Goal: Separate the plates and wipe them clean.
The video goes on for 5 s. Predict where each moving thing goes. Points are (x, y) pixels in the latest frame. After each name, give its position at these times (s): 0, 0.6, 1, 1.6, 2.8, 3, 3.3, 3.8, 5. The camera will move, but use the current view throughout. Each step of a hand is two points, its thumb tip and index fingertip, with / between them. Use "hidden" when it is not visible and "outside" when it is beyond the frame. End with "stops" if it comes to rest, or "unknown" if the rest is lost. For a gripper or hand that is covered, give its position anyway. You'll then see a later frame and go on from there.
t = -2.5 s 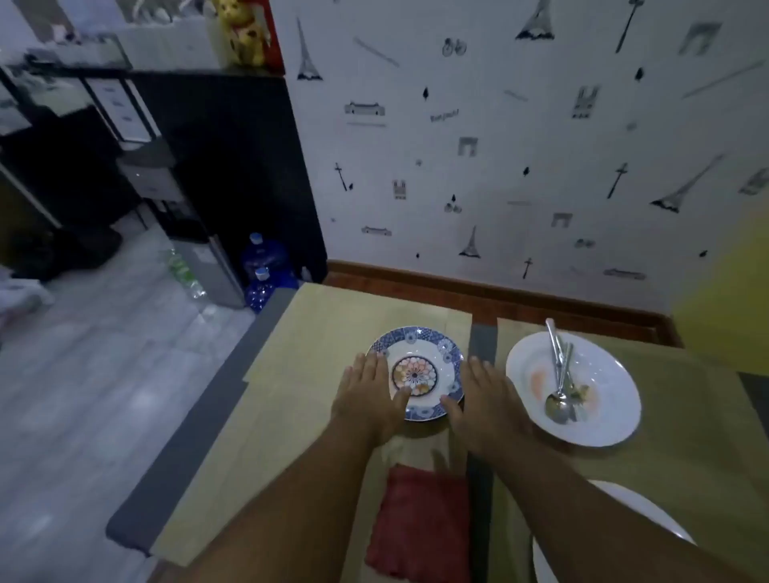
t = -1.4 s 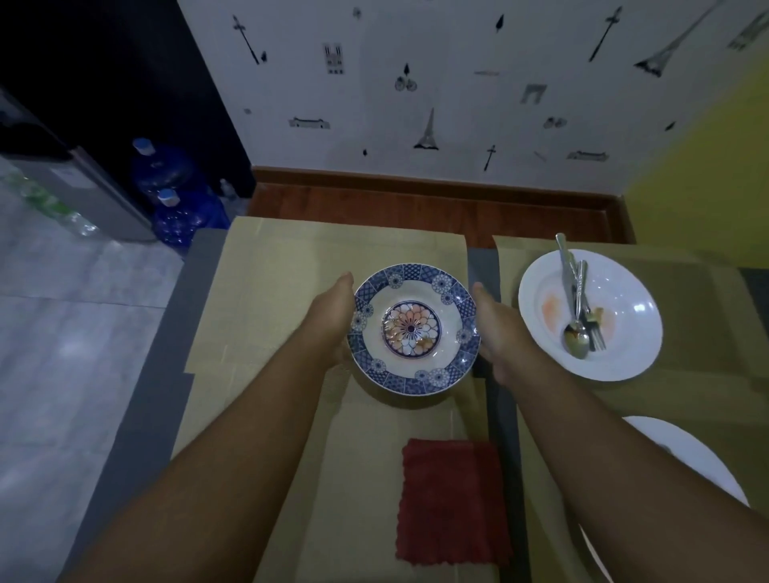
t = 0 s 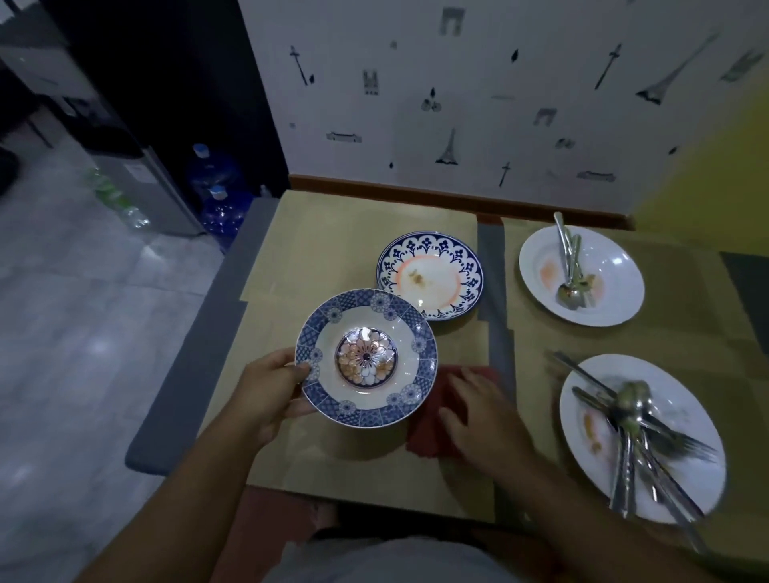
blue-rimmed plate with flower center: (367, 357) (362, 376) (372, 372) (403, 370) (412, 373) (401, 368) (410, 374) (406, 374) (318, 370)
red cloth: (445, 409) (461, 393) (442, 341) (389, 361) (382, 347) (387, 400) (394, 346) (402, 346) (316, 378)
left hand: (307, 368)/(319, 355) (304, 388)/(315, 376) (316, 382)/(326, 369) (343, 374)/(354, 365) (349, 371)/(359, 361) (339, 370)/(350, 361) (346, 371)/(358, 361) (343, 377)/(354, 365) (246, 328)/(272, 354)
right hand: (440, 405)/(445, 372) (458, 419)/(445, 394) (460, 353)/(442, 331) (384, 402)/(367, 373) (391, 371)/(379, 351) (399, 415)/(373, 405) (404, 363)/(388, 351) (407, 358)/(394, 352) (331, 381)/(297, 374)

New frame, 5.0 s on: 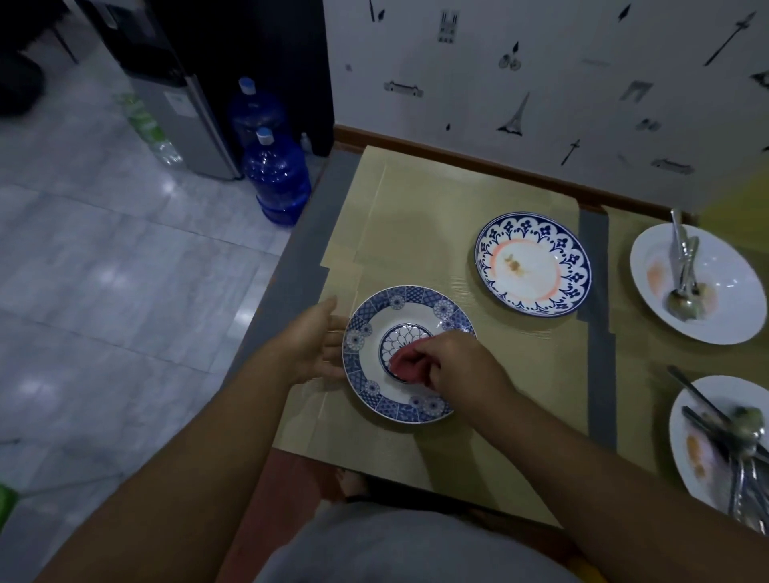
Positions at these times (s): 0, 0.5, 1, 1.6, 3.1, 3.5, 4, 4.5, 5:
white bowl with navy patterned rim: (532, 264) (532, 264) (532, 264) (529, 266) (552, 330) (561, 339) (559, 332) (560, 339) (566, 343)
red cloth: (410, 363) (414, 361) (558, 285) (566, 259) (545, 339) (516, 341) (531, 332) (538, 338) (521, 325)
left hand: (341, 301)/(364, 332) (347, 270)/(379, 313) (474, 226)/(463, 262) (488, 264)/(490, 262) (492, 302)/(507, 298) (504, 307)/(519, 303) (503, 304)/(514, 297) (502, 312)/(515, 307) (506, 317)/(520, 309)
right hand: (436, 371)/(397, 358) (445, 377)/(399, 353) (580, 299)/(553, 269) (580, 270)/(569, 243) (546, 348)/(543, 329) (528, 367)/(507, 319) (526, 368)/(523, 325) (536, 359)/(531, 310) (524, 347)/(513, 300)

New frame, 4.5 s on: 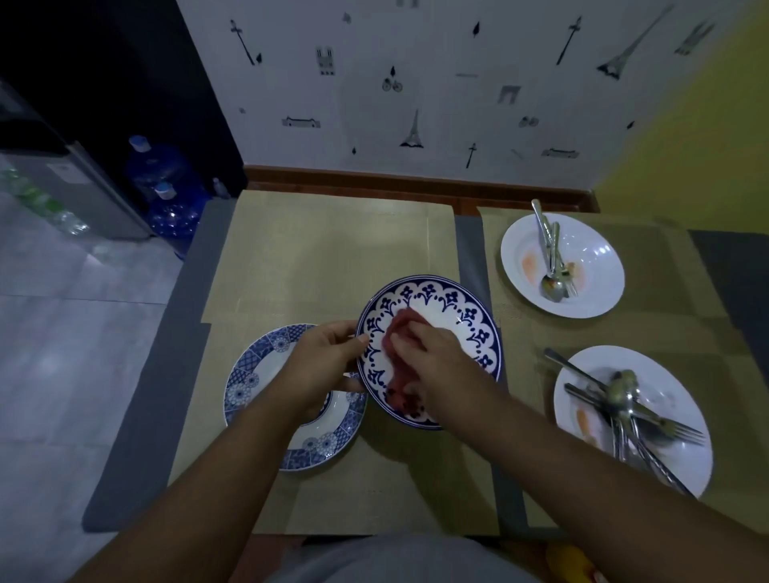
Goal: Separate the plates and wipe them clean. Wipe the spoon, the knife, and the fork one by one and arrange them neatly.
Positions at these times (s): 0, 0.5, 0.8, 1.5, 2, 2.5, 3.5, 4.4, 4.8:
white bowl with navy patterned rim: (429, 350) (434, 353) (418, 346) (339, 269) (312, 255) stops
red cloth: (402, 356) (384, 347) (430, 354) (408, 270) (361, 283) (368, 292) (645, 443) (699, 451) (683, 440)
metal spoon: (620, 424) (620, 424) (620, 424) (620, 424) (620, 424) (620, 424) (620, 424) (601, 429) (587, 422)
left hand: (365, 337)/(379, 329) (368, 342)/(382, 330) (357, 340)/(369, 328) (283, 270)/(294, 268) (263, 266)/(271, 265) (229, 239)/(244, 264) (562, 400)/(564, 419) (633, 454)/(622, 452) (616, 443)/(612, 443)
right hand: (404, 377)/(392, 329) (391, 368)/(371, 324) (434, 372)/(423, 340) (418, 272)/(407, 249) (373, 285)/(359, 263) (382, 296)/(367, 276) (660, 456)/(649, 412) (713, 459)/(697, 426) (700, 448)/(684, 415)

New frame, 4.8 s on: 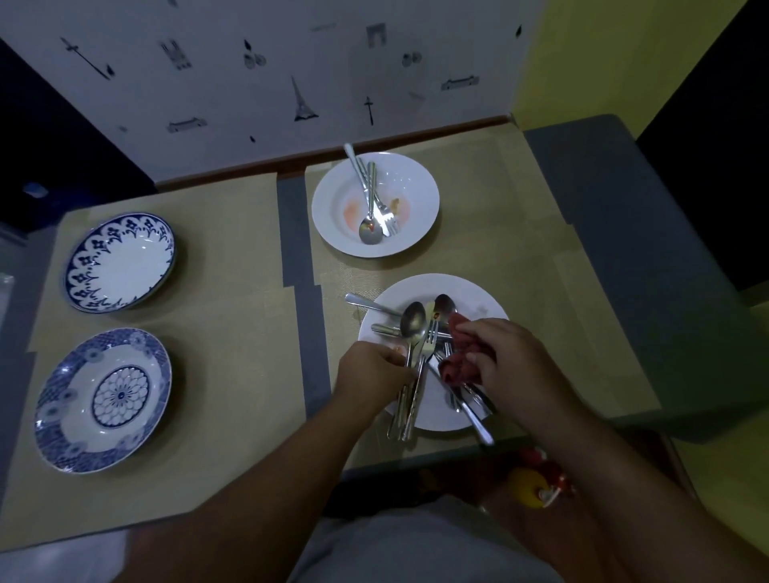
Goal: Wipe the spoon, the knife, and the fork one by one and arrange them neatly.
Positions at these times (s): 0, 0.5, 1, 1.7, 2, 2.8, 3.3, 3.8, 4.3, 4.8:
red cloth: (459, 353) (380, 338) (281, 353) (253, 334) (249, 335) (229, 336) (238, 319) (240, 316) (235, 328) (223, 326)
metal spoon: (406, 357) (365, 384) (283, 410) (260, 393) (258, 393) (241, 390) (245, 375) (241, 362) (242, 374) (236, 379)
left hand: (415, 372)/(413, 372) (366, 394)/(370, 387) (276, 409)/(289, 402) (245, 406)/(256, 397) (246, 400)/(256, 391) (233, 393)/(242, 383) (231, 386)/(244, 381) (235, 370)/(245, 370) (241, 379)/(249, 366) (239, 380)/(237, 370)
right hand: (476, 357)/(457, 328) (386, 342)/(377, 308) (284, 373)/(279, 319) (255, 344)/(250, 316) (252, 348)/(248, 320) (243, 349)/(233, 323) (249, 323)/(240, 302) (251, 317)/(240, 296) (243, 332)/(237, 305) (231, 334)/(218, 314)

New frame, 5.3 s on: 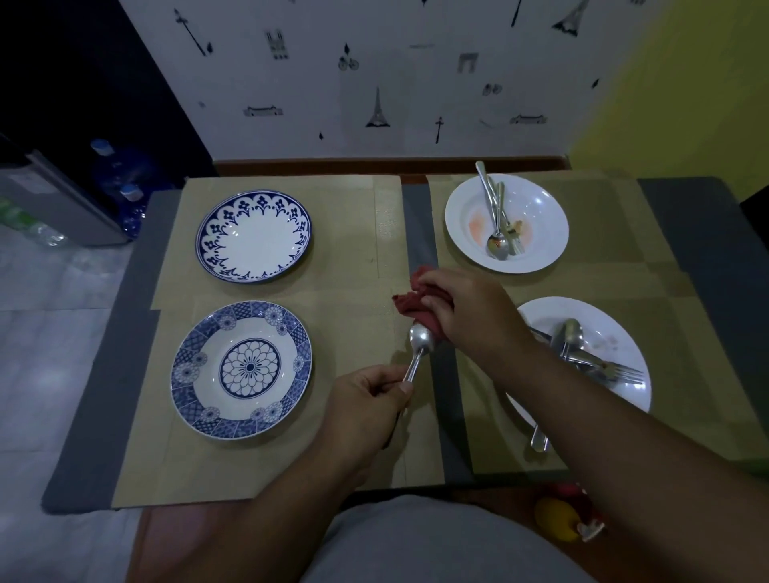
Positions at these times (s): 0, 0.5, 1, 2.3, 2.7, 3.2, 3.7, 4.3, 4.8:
red cloth: (419, 301) (431, 320) (434, 340) (571, 354) (622, 374) (616, 372) (611, 370) (506, 340) (447, 319)
metal spoon: (410, 374) (388, 366) (395, 375) (399, 363) stops
metal table knife: (554, 367) (554, 367) (554, 367) (554, 367) (576, 386) (560, 385) (555, 383) (489, 383) (432, 380)
left hand: (408, 383)/(416, 373) (387, 371)/(400, 376) (396, 380)/(397, 378) (509, 358)/(514, 361) (572, 401)/(562, 398) (552, 394)/(540, 390) (542, 394)/(540, 392) (483, 391)/(492, 385) (429, 387)/(446, 387)
right hand: (425, 299)/(418, 281) (431, 319)/(425, 296) (435, 338)/(428, 316) (573, 353)/(568, 331) (626, 374)/(622, 351) (619, 375)/(614, 354) (611, 370)/(607, 349) (504, 349)/(504, 325) (455, 348)/(440, 324)

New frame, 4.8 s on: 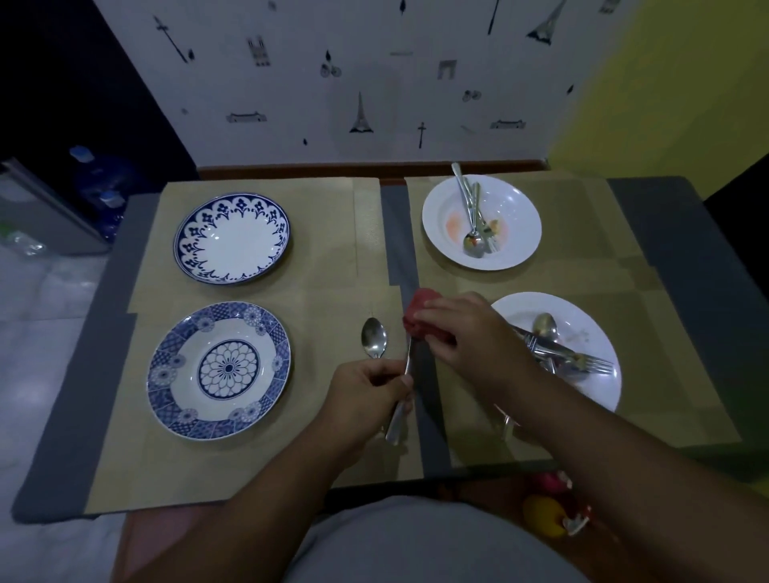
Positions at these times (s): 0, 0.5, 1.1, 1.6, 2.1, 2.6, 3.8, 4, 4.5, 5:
red cloth: (421, 314) (393, 325) (407, 283) (405, 286) (403, 298) (386, 328) (411, 295) (400, 304) (364, 336) (364, 342)
metal table knife: (405, 371) (389, 359) (390, 355) (385, 358) (385, 361) (386, 372) (373, 363) (364, 366) (322, 388) (315, 383)
left hand: (405, 380)/(420, 380) (388, 368)/(399, 361) (388, 366)/(398, 358) (388, 376)/(395, 369) (394, 377)/(395, 364) (396, 385)/(398, 376) (370, 374)/(383, 375) (360, 377)/(370, 380) (325, 396)/(326, 395) (318, 418)/(328, 393)
right hand: (429, 342)/(414, 318) (412, 359)/(392, 335) (422, 310)/(406, 291) (421, 312)/(405, 288) (418, 324)/(402, 299) (406, 356)/(385, 334) (420, 316)/(406, 292) (410, 326)/(396, 301) (379, 356)/(359, 335) (377, 361)/(357, 339)

